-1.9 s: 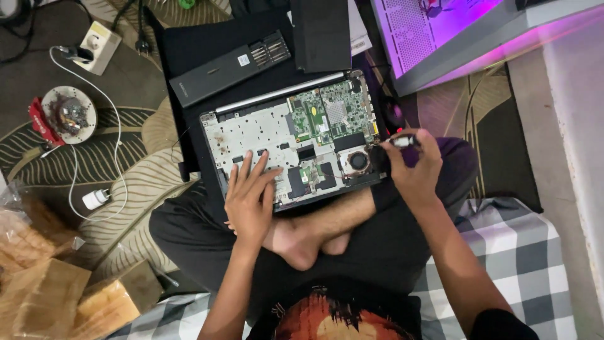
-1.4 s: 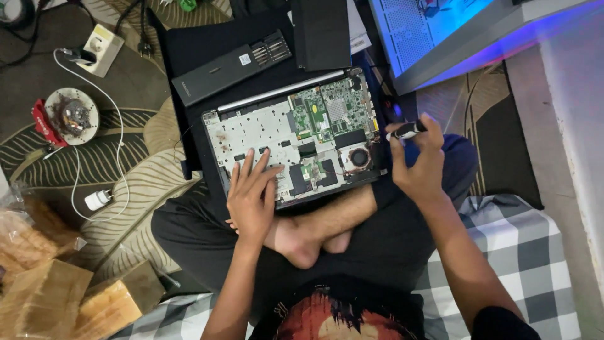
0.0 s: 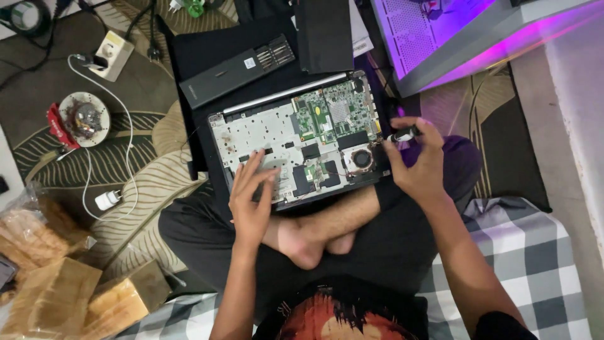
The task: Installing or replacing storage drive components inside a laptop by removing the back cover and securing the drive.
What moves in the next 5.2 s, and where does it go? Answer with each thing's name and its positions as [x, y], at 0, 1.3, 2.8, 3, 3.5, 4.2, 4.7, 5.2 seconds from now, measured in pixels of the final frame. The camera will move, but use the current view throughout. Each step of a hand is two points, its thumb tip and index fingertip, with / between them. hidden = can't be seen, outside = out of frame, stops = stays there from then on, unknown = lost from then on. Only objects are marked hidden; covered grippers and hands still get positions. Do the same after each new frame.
black and white screwdriver: [404, 135] [389, 150] [291, 176] [291, 177] [288, 199] [275, 208] [286, 204] [286, 207]
left hand: [272, 176]/[281, 169] [294, 155]/[294, 151] [260, 168]/[257, 147] [260, 167]/[258, 148] [263, 167]/[260, 147] [268, 169]/[265, 150] stops
right hand: [384, 142]/[418, 118] [367, 160]/[425, 132] [282, 187]/[303, 156] [283, 188]/[303, 157] [278, 203]/[280, 192] [276, 213]/[258, 216] [280, 212]/[272, 215] [277, 215]/[275, 213]

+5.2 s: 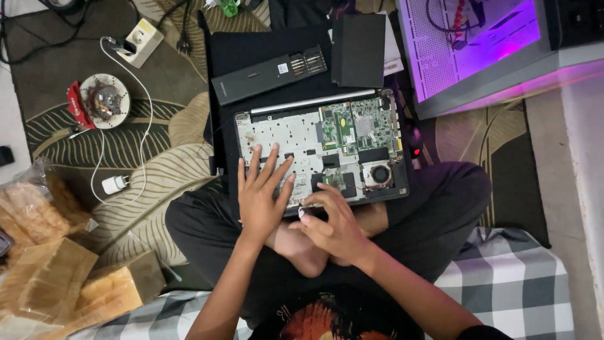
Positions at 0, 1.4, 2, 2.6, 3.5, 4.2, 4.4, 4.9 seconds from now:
black and white screwdriver: [310, 212] [391, 174] [458, 202] [439, 191] [417, 191] [383, 170] [371, 161] [421, 175]
angular black laptop speaker: [399, 178] [399, 178] [399, 178] [399, 178] [402, 178] [371, 162] [351, 154] [343, 156]
thin L-shaped black laptop speaker: [255, 198] [255, 198] [255, 198] [255, 198] [257, 198] [260, 197] [258, 199] [266, 190]
left hand: [293, 174]/[293, 157] [341, 200]/[340, 185] [277, 78]/[275, 73] [279, 104]/[276, 97] [275, 214]/[252, 198] [265, 214]/[246, 205] [266, 217]/[253, 208] [273, 209]/[268, 195]
right hand: [297, 219]/[301, 217] [371, 179]/[434, 157] [445, 204]/[489, 192] [427, 197]/[454, 168] [394, 184]/[410, 179] [365, 175]/[384, 153] [350, 164]/[371, 143] [402, 173]/[408, 165]

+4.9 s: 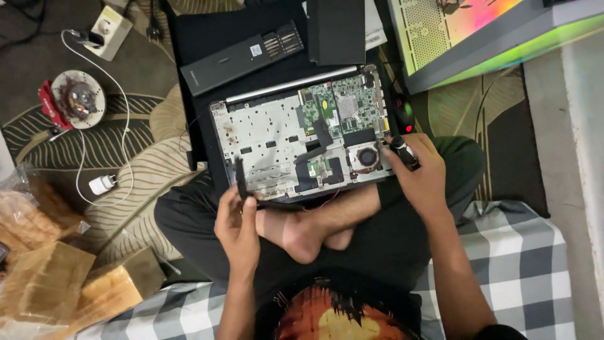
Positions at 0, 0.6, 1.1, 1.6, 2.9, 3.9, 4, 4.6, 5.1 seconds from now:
black and white screwdriver: [405, 152] [400, 151] [399, 149] [405, 149] [341, 40] [383, 178] [439, 155] [362, 37] [324, 35]
angular black laptop speaker: [320, 139] [320, 139] [320, 139] [320, 139] [329, 55] [321, 48] [321, 48] [321, 48] [312, 24]
thin L-shaped black laptop speaker: [242, 180] [258, 148] [259, 148] [250, 144] [261, 142] [291, 144] [321, 113] [322, 39] [312, 9]
left hand: [251, 199]/[245, 185] [260, 159]/[257, 144] [259, 157]/[258, 142] [253, 157]/[250, 143] [256, 157]/[258, 146] [276, 162]/[279, 151] [285, 164]/[286, 161] stops
right hand: [385, 151]/[391, 143] [382, 153]/[390, 145] [384, 155]/[388, 140] [387, 148]/[392, 140] [330, 46]/[346, 37] [364, 193]/[355, 179] [407, 173]/[397, 152] [352, 44]/[362, 39] [327, 43]/[337, 26]

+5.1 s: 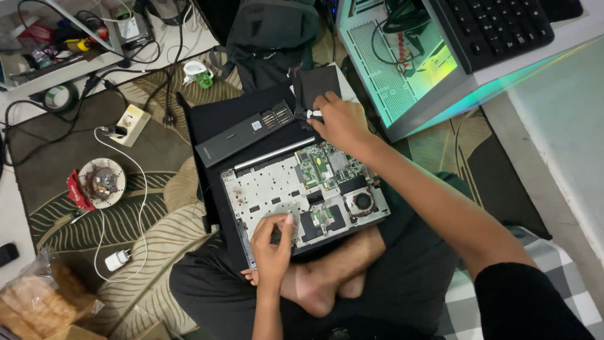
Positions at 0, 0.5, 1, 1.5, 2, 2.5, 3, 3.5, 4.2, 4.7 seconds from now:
black and white screwdriver: [312, 114] [307, 101] [318, 115] [361, 175] [385, 187] [401, 185] [383, 208] [365, 224] [371, 222] [371, 219]
angular black laptop speaker: [302, 111] [305, 115] [306, 117] [322, 127] stops
thin L-shaped black laptop speaker: [300, 98] [299, 102] [302, 104] [311, 110] stops
left hand: [291, 221]/[290, 219] [289, 221]/[290, 219] [291, 220]/[290, 219] [292, 222]/[289, 221] [278, 206]/[280, 201] [358, 214]/[353, 191] stops
right hand: [315, 120]/[321, 107] [309, 108]/[310, 96] [318, 120]/[317, 108] [355, 189]/[356, 157] [376, 201]/[398, 161] [379, 196]/[426, 177] [365, 219]/[405, 197] [351, 232]/[360, 223] [361, 227]/[380, 220] [362, 225]/[379, 216]

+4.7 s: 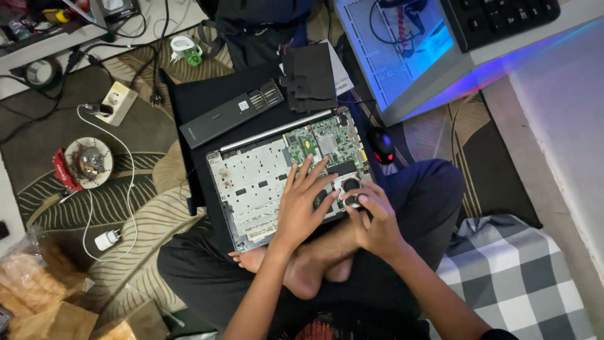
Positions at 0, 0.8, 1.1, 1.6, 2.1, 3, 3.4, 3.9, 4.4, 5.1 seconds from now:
black and white screwdriver: [354, 200] [349, 200] [352, 197] [365, 194] [374, 191] [412, 200] [412, 200] [414, 198] [341, 212] [283, 183]
left hand: [339, 191]/[338, 174] [338, 192]/[338, 175] [340, 197]/[341, 186] [350, 207]/[346, 200] [348, 204]/[345, 200] [228, 108]/[228, 104] [234, 114]/[236, 109] [259, 141]/[257, 138] [332, 227]/[336, 225] [281, 195]/[278, 202]
right hand: [346, 206]/[361, 197] [337, 209]/[353, 194] [344, 205]/[362, 193] [353, 205]/[383, 183] [363, 201]/[404, 179] [401, 203]/[434, 189] [401, 202]/[434, 186] [407, 200]/[435, 185] [358, 223]/[372, 194] [388, 160]/[376, 139]

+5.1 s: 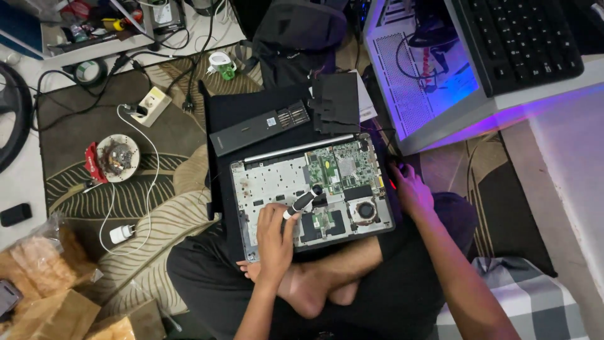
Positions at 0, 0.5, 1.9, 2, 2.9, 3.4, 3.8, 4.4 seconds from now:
black and white screwdriver: [301, 202] [292, 206] [366, 143] [356, 142] [344, 148] [338, 153] stops
left hand: [298, 214]/[294, 220] [289, 217]/[292, 222] [346, 196]/[338, 167] [345, 196]/[338, 167] [346, 195]/[339, 169] [344, 195]/[337, 171] stops
right hand: [402, 190]/[392, 168] [423, 196]/[421, 190] [359, 151]/[392, 126] [349, 149]/[374, 123] [335, 154]/[350, 131] [332, 160]/[338, 142] [328, 156]/[333, 141] [323, 158]/[335, 136]

